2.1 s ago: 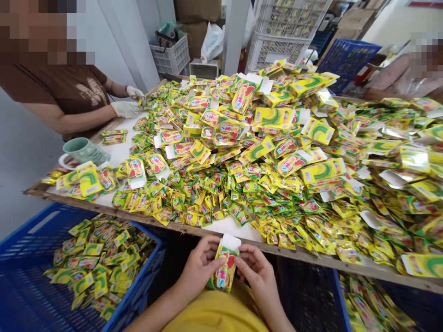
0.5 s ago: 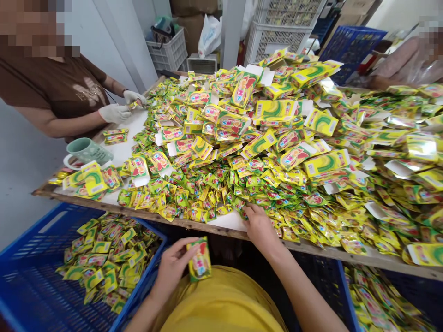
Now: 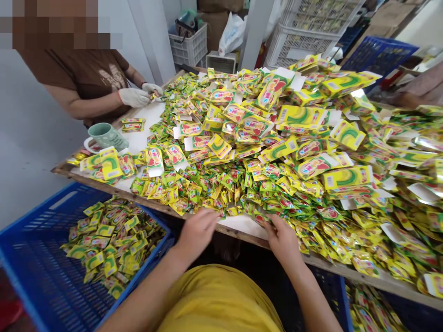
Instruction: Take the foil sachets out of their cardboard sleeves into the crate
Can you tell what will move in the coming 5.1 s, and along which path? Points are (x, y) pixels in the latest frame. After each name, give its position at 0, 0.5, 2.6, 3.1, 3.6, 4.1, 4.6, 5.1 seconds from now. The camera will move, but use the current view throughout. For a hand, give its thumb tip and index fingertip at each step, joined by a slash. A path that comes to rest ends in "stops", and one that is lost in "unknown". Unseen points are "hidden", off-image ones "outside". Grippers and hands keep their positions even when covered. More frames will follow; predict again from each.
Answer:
yellow cardboard sleeve: hidden hidden (253, 219) (251, 220) (250, 221) (253, 219) (104, 238) hidden
green foil sachets: (262, 219) (242, 221) hidden hidden hidden hidden hidden hidden
green foil sachets: hidden hidden hidden hidden hidden (276, 169) (234, 208) (219, 214)
left hand: (215, 218)/(220, 215) (243, 215)/(243, 218) (254, 219)/(257, 216) (249, 211)/(252, 207) (253, 217)/(256, 214) (253, 228)/(266, 221) (118, 227)/(112, 227) (214, 175)/(220, 173)
right hand: (265, 222)/(262, 219) (249, 217)/(245, 215) (264, 220)/(258, 220) (259, 215)/(254, 211) (257, 215)/(254, 212) (274, 172)/(274, 167) (232, 209)/(230, 204) (219, 216)/(218, 212)

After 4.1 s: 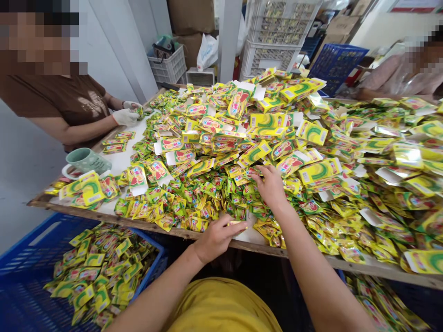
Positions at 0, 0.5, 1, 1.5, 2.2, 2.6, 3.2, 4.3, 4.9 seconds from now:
yellow cardboard sleeve: (236, 224) (87, 268) hidden hidden hidden hidden hidden hidden hidden
yellow cardboard sleeve: (202, 167) (202, 167) (202, 167) (228, 190) (230, 221) (229, 226) (229, 226) hidden hidden
green foil sachets: (255, 172) (218, 216) (206, 224) (267, 207) (234, 216) hidden hidden hidden hidden
left hand: (237, 234)/(248, 225) (103, 253)/(95, 255) (195, 186)/(201, 184) (226, 196)/(227, 190) (235, 224)/(234, 219) (227, 221)/(233, 221) (229, 220)/(232, 216) (112, 247)/(105, 245) (185, 171)/(188, 163)
right hand: (253, 176)/(253, 171) (215, 217)/(214, 212) (206, 226)/(204, 222) (262, 207)/(261, 203) (237, 216)/(233, 218) (237, 221)/(235, 219) (233, 219)/(231, 215) unknown

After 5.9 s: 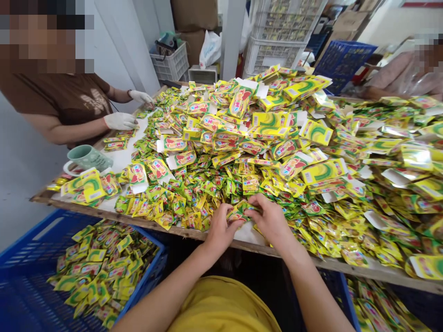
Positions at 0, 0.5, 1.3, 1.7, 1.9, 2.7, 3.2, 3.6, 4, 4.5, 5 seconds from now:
yellow cardboard sleeve: (236, 215) (230, 224) (227, 227) (227, 223) (194, 217) hidden hidden hidden hidden hidden hidden
yellow cardboard sleeve: (227, 158) (227, 158) (227, 158) (227, 158) (227, 158) (227, 156) (207, 183) (222, 189) (241, 221) (237, 221) (242, 230)
yellow foil sachets: hidden hidden hidden (250, 183) (251, 179) (249, 186) (267, 185) (269, 188) (250, 214) hidden hidden
left hand: (243, 222)/(235, 213) (229, 221)/(234, 214) (228, 225)/(231, 221) (230, 233)/(239, 225) (193, 222)/(191, 211) (226, 159)/(227, 156) (207, 193)/(201, 190) (216, 191)/(215, 190) (243, 226)/(239, 225) (243, 229)/(242, 219) (240, 225)/(248, 219)
right hand: (247, 209)/(241, 205) (238, 215)/(235, 213) (234, 223)/(229, 219) (252, 180)/(254, 174) (247, 179)/(254, 174) (247, 191)/(253, 186) (258, 187)/(261, 182) (260, 190)/(262, 184) (252, 215)/(243, 209) (246, 219)/(241, 215) (247, 227)/(244, 221)

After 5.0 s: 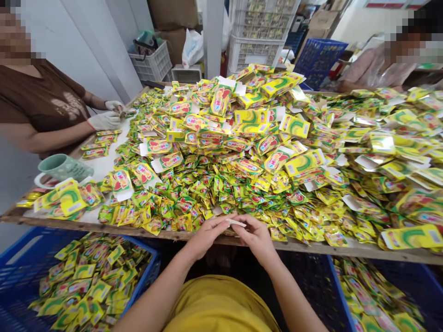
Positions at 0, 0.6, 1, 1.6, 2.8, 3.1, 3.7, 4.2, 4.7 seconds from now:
yellow cardboard sleeve: hidden hidden hidden hidden (230, 206) (224, 221) (223, 218) (222, 220) (224, 223)
yellow-green foil sachets: hidden hidden hidden hidden (274, 195) (232, 208) (224, 210) hidden hidden
left hand: (230, 222)/(237, 215) (229, 217)/(231, 215) (228, 231)/(240, 224) unknown
right hand: (236, 223)/(234, 217) (233, 215)/(232, 215) (259, 199)/(252, 192) (253, 190)/(249, 182) (264, 201)/(264, 194) (231, 207)/(228, 204) (227, 213)/(225, 217) (223, 226)/(222, 221) (226, 223)/(220, 222)

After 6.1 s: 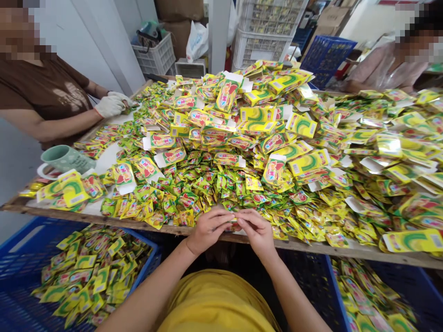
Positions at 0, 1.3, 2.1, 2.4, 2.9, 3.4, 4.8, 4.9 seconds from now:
yellow cardboard sleeve: (274, 170) (274, 170) (274, 170) (274, 170) (274, 170) (274, 170) (221, 213) (222, 215)
yellow foil sachets: hidden (228, 205) (239, 209) (236, 215) (248, 223) (277, 221) (230, 215) (233, 214)
left hand: (229, 226)/(235, 218) (151, 229)/(152, 224) (229, 214)/(227, 205) (229, 212)/(230, 204) (241, 212)/(241, 206) (275, 190)/(269, 181) (233, 222)/(224, 226) (233, 223)/(223, 228)
right hand: (239, 221)/(234, 217) (231, 205)/(228, 207) (239, 208)/(241, 207) (239, 213)/(240, 213) (250, 215)/(248, 217) (278, 214)/(274, 216) (232, 217)/(226, 214) (231, 215)/(227, 215)

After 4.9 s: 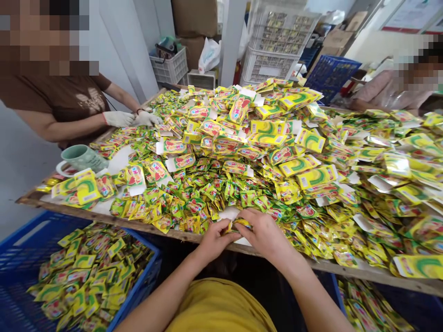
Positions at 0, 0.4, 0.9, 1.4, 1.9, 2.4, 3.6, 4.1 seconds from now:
left hand: (240, 232)/(230, 237) (238, 234)/(236, 229) (236, 236)/(236, 226) (230, 229)/(234, 224) (225, 223)/(228, 219) (230, 222)/(231, 219) unknown
right hand: (238, 224)/(235, 224) (239, 226)/(233, 223) (234, 227)/(231, 229) (236, 231)/(232, 227) (234, 224)/(230, 220) (234, 223)/(232, 220) (261, 201)/(265, 196) (226, 225)/(233, 219)

